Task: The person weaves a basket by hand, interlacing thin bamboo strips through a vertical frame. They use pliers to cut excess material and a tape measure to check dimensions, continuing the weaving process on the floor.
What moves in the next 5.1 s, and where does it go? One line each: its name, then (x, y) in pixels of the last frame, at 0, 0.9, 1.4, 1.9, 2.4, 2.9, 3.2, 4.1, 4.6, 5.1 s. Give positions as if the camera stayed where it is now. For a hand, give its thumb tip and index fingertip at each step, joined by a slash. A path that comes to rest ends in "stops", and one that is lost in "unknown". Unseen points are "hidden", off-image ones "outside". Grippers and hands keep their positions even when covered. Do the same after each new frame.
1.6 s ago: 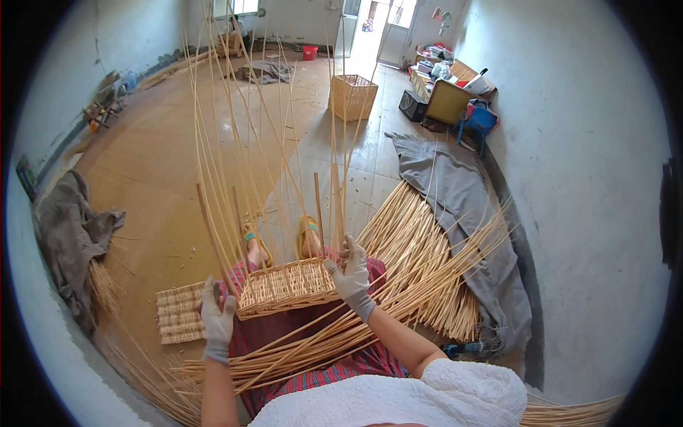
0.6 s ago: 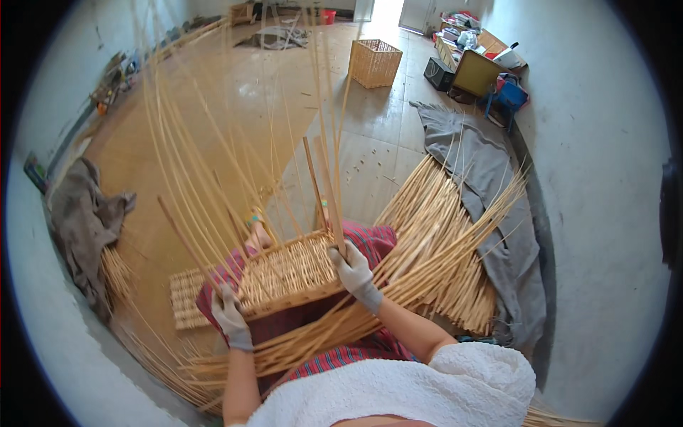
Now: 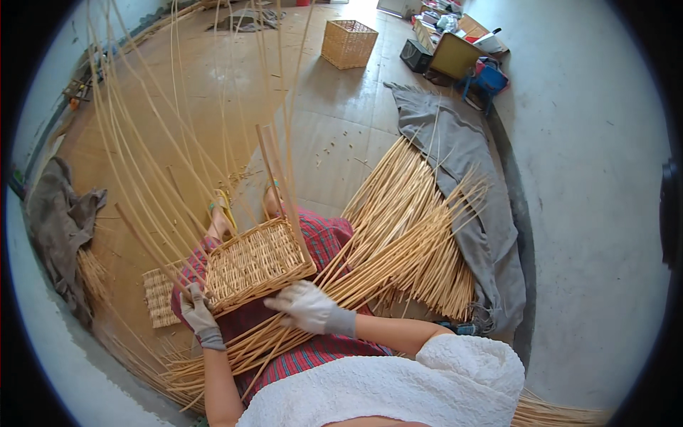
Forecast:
unfinished wicker basket with upright stakes: (254, 264) (252, 266) (252, 266) (257, 264) (248, 271) (245, 267) (248, 267) (248, 268) (245, 276) (259, 259)
bundle of thin bamboo strips: (341, 297) (352, 297) (352, 297) (352, 297) (310, 327) (318, 324) stops
long thin bamboo strip: hidden (318, 274) (312, 275) (400, 183) (393, 231) (395, 225) (388, 217) (369, 194) (228, 335) (265, 194)
left hand: (191, 285)/(194, 285) (276, 323)/(269, 316) (279, 311)/(274, 295) (257, 294)/(262, 295) (307, 318)/(305, 317) (300, 264)/(295, 254) (294, 261)/(296, 265) (298, 267)/(298, 240) (270, 270)/(264, 256) (260, 193)/(267, 197)
right hand: (285, 312)/(275, 296) (301, 307)/(301, 302) (286, 317)/(283, 302) (324, 234)/(318, 227) (381, 232)/(381, 229) (364, 237)/(362, 237) (296, 206)/(290, 183) (379, 197)/(358, 207) (294, 247)/(292, 234) (287, 251)/(297, 245)

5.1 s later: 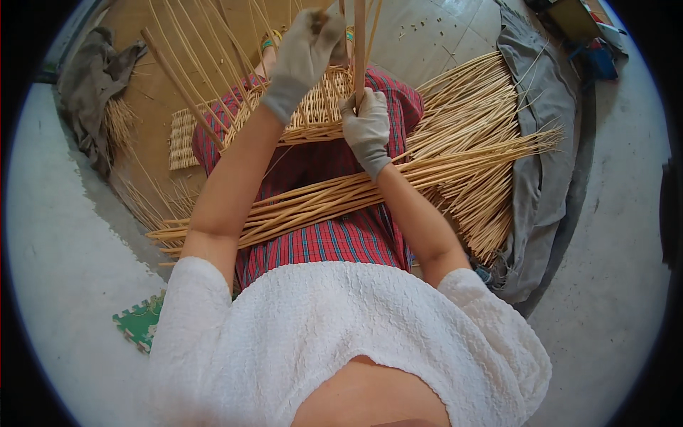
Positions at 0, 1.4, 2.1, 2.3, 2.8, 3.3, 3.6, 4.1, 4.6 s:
unfinished wicker basket with upright stakes: (304, 105) (282, 83) (286, 112) (290, 103) (294, 109) (292, 111) (291, 106) (286, 112) (282, 113)
long thin bamboo strip: (336, 27) (378, 32) (382, 34) (391, 21) hidden hidden hidden hidden hidden
left hand: (331, 21)/(336, 33) (312, 86)/(291, 60) (344, 133)/(351, 91) (366, 120)/(371, 82) (368, 120)/(368, 89) (364, 133)/(363, 111) (327, 136)/(312, 102) (323, 138)/(318, 93) (299, 171)/(297, 150)
right hand: (341, 102)/(355, 99) (324, 85)/(339, 56) (399, 49)/(384, 44) (376, 19)/(353, 29) (364, 17)/(363, 45) (360, 48)/(349, 64) (378, 68)/(378, 61) (339, 25)/(322, 36) (388, 146)/(388, 139)

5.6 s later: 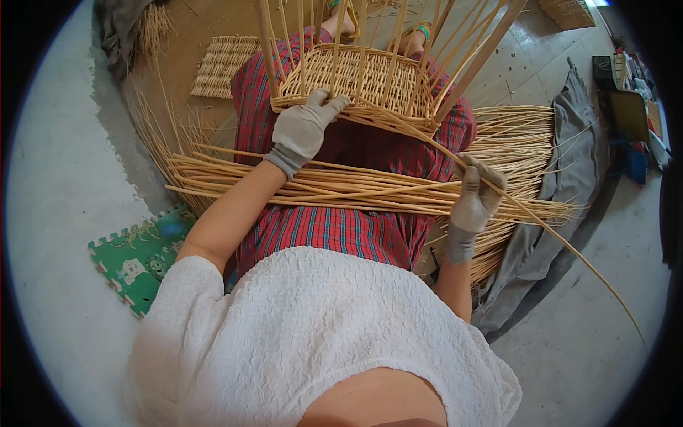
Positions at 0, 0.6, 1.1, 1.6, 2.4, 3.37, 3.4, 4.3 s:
long thin bamboo strip: (502, 192) (477, 113) (527, 165) (537, 168) stops
long thin bamboo strip: hidden hidden hidden (387, 174) (367, 132) (474, 161) (475, 158) (398, 56)
left hand: (328, 115)/(340, 101) (394, 108)/(390, 113) (403, 103)/(394, 109) (358, 173)/(364, 150) (335, 129)/(331, 120) (326, 114)/(323, 76) (331, 113)/(326, 74) (373, 94)/(371, 102)
right hand: (474, 169)/(483, 165) (466, 101)/(469, 91) (490, 144)/(485, 128) (432, 174)/(437, 169) (371, 159)/(361, 151) (456, 143)/(456, 142) (457, 141)/(457, 140) (392, 25)/outside

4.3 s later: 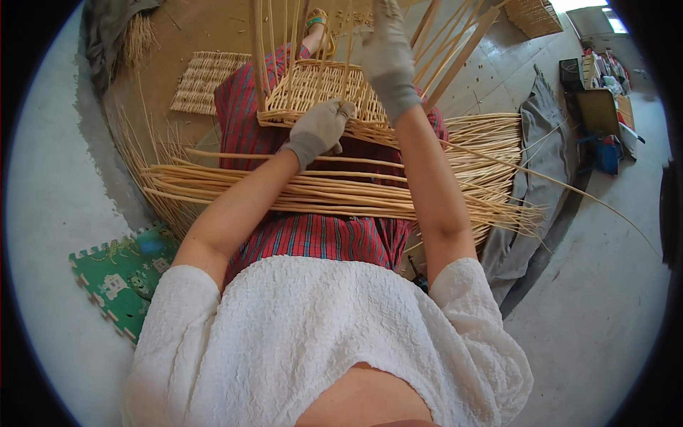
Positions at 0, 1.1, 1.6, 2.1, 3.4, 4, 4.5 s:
unfinished wicker basket with upright stakes: (333, 96) (336, 100) (334, 112) (335, 100) stops
bundle of thin bamboo strips: (341, 195) (341, 195) (341, 195) (366, 191) (344, 196) stops
long thin bamboo strip: (368, 69) hidden hidden hidden (476, 114) stops
tape measure: hidden hidden (384, 265) hidden (498, 16) (510, 30) (508, 49)
left hand: (345, 107)/(343, 115) (370, 117)/(359, 114) (373, 127)/(363, 97) (317, 216)/(341, 181) outside outside outside
right hand: (362, 42)/(369, 8) (424, 66)/(425, 57) (395, 261)/(398, 264) (376, 254)/(377, 264) (488, 16)/(483, 5) (491, 26)/outside (481, 12)/outside

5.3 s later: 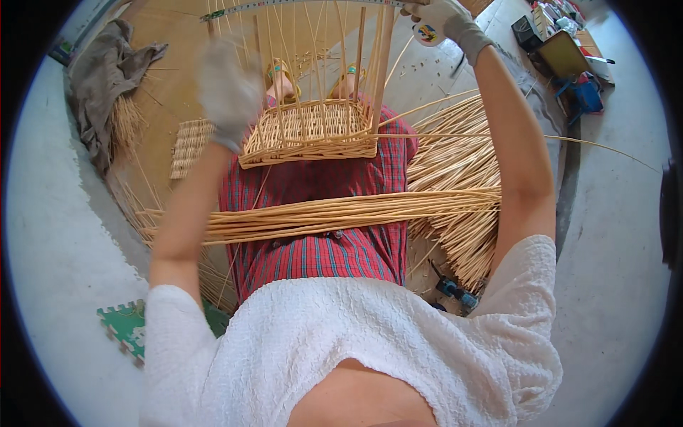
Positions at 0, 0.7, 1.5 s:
unfinished wicker basket with upright stakes: (309, 130) (307, 129) (294, 133)
long thin bamboo strip: (429, 104) (429, 104) (241, 163)
tape measure: (428, 32) (409, 103) (367, 233)
left hand: (267, 60)/(259, 32) (362, 156)/(372, 118) (336, 122)/(344, 110)
right hand: (412, 11)/(396, 2) (343, 205)/(330, 172) (330, 162)/(318, 147)

